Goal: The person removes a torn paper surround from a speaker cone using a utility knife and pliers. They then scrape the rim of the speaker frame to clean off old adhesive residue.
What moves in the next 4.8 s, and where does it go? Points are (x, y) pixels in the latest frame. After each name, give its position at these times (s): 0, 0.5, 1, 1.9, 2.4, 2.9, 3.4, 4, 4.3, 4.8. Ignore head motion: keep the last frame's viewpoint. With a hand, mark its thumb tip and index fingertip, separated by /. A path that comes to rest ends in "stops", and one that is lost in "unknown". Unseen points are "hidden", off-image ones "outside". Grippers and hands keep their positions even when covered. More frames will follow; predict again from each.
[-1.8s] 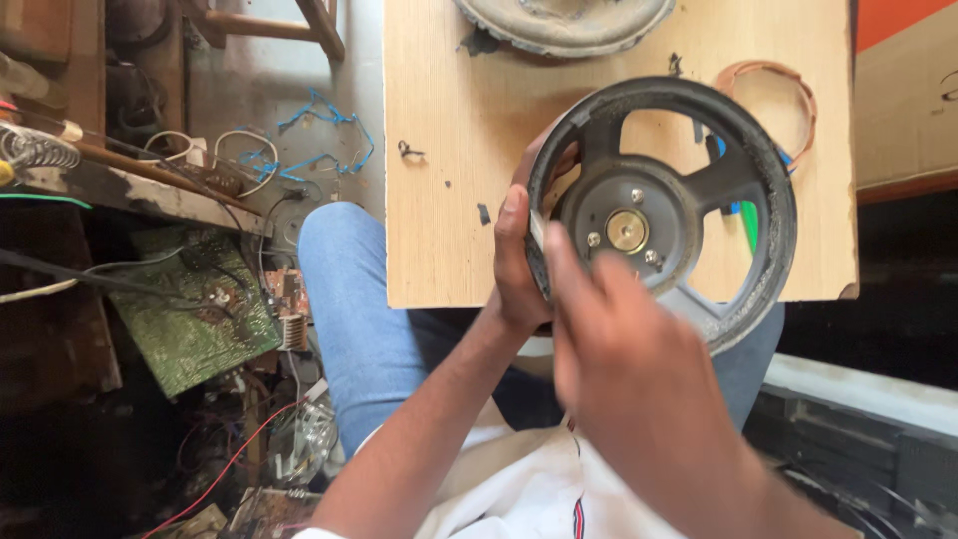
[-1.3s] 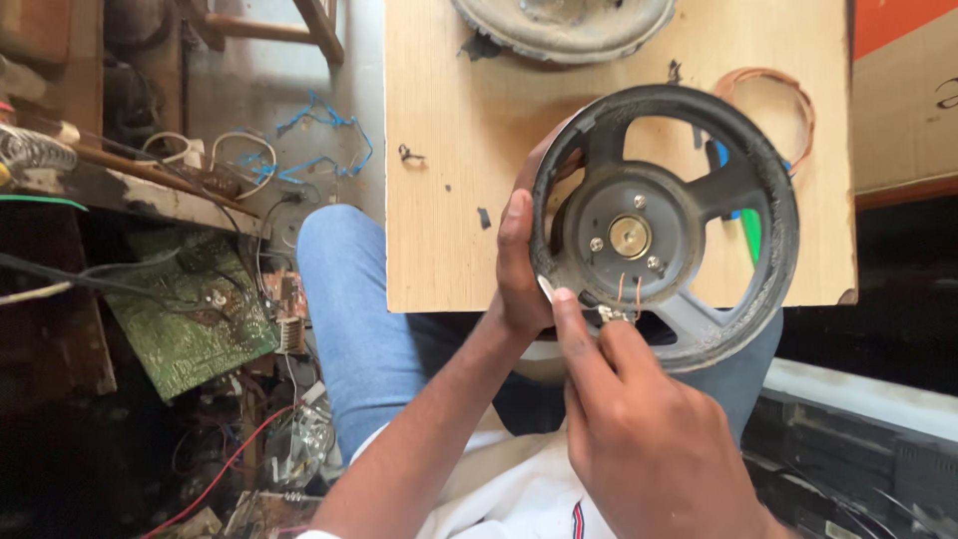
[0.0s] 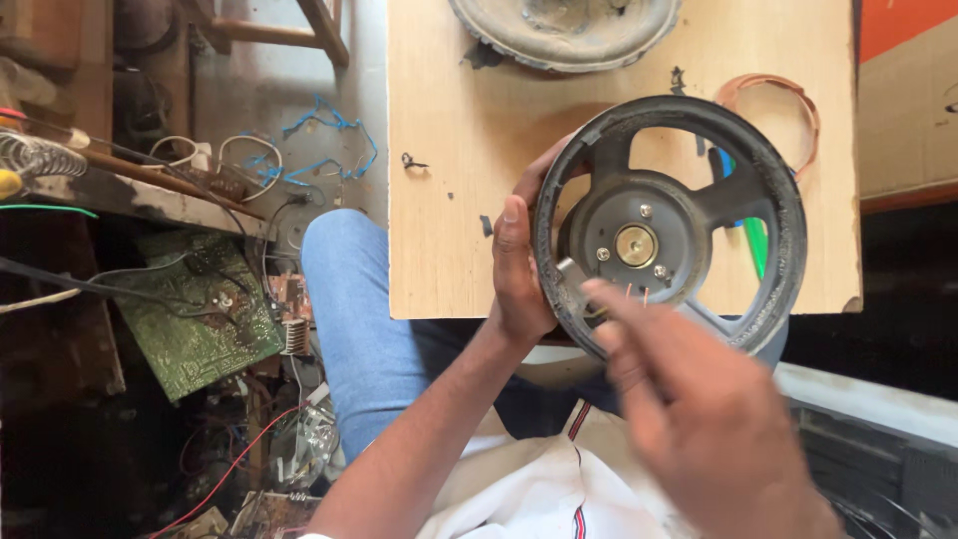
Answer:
black and yellow metal scraper tool: (596, 304) (667, 265) (664, 279) (655, 271) (702, 231) (663, 304) (639, 364) (645, 371) (598, 340) (613, 358)
left hand: (513, 197)/(573, 142) (558, 204)/(547, 191) (562, 176)/(539, 149) (567, 83)/(542, 82) (493, 198)/(490, 190) (516, 179)/(555, 147) (533, 199)/(582, 166) (537, 202)/(590, 173) (543, 209)/(588, 155) (548, 208)/(590, 164)
right hand: (607, 343)/(598, 283) (651, 266)/(658, 233) (639, 269)/(648, 237) (627, 269)/(633, 238) (663, 232)/(667, 201) (656, 313)/(686, 293) (651, 390)/(652, 363) (659, 403)/(648, 354) (617, 366)/(607, 321) (642, 394)/(619, 346)

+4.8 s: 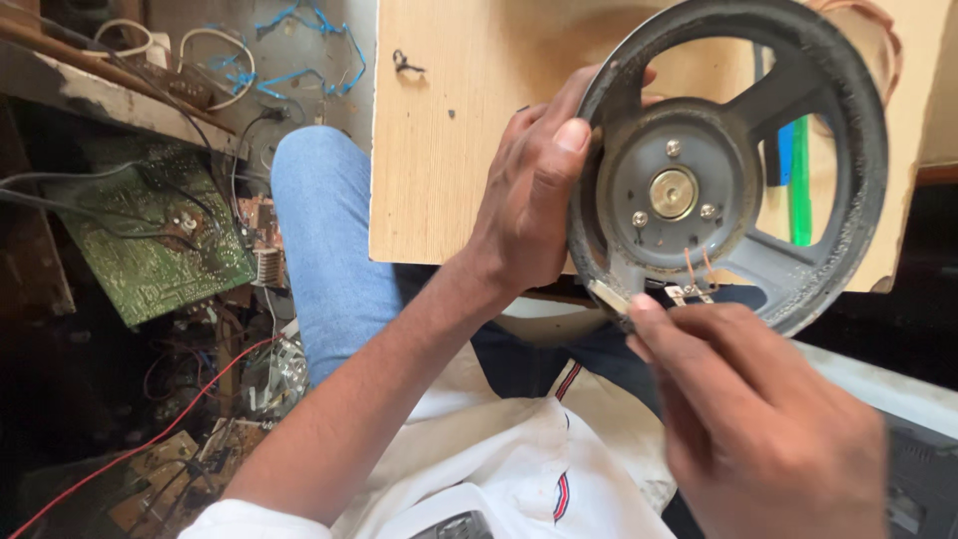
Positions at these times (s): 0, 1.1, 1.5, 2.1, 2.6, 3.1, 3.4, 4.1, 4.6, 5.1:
black metal speaker frame: (723, 172) (736, 180) (734, 189) (736, 196) (735, 191) (733, 166) (739, 165) (730, 167) (726, 170) (724, 174)
black and yellow metal scraper tool: (627, 316) (634, 340) (656, 359) (704, 373) (737, 344) (917, 351) (810, 402) (760, 400) (749, 388) (722, 430)
left hand: (582, 128)/(632, 80) (568, 126)/(638, 90) (559, 128)/(620, 81) (566, 127)/(620, 72) (572, 196)/(592, 102) (594, 69)/outside (594, 180)/(592, 70) (593, 119)/(634, 43) (600, 106)/(647, 32) (603, 107)/(645, 30)
right hand: (654, 357)/(638, 304) (656, 392)/(653, 344) (680, 405)/(662, 343) (754, 428)/(720, 371) (789, 387)/(758, 323) (863, 355)/(879, 319) (781, 407)/(830, 379) (679, 369)/(703, 320) (706, 382)/(695, 329) (679, 395)/(687, 357)

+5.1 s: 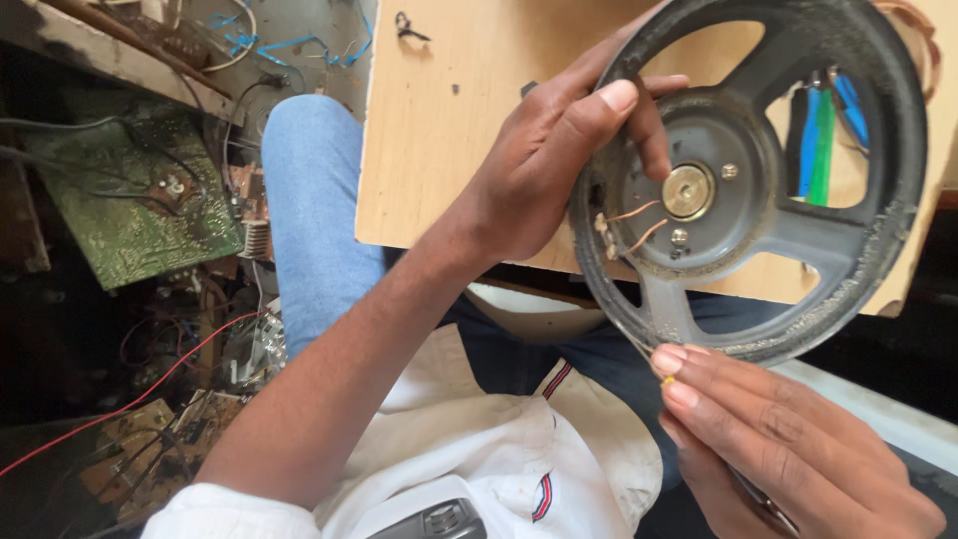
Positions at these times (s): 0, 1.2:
black and yellow metal scraper tool: (711, 445) (626, 333)
left hand: (617, 95)/(668, 17) (603, 101)/(662, 66)
right hand: (669, 404)/(681, 367) (636, 407)/(629, 365)

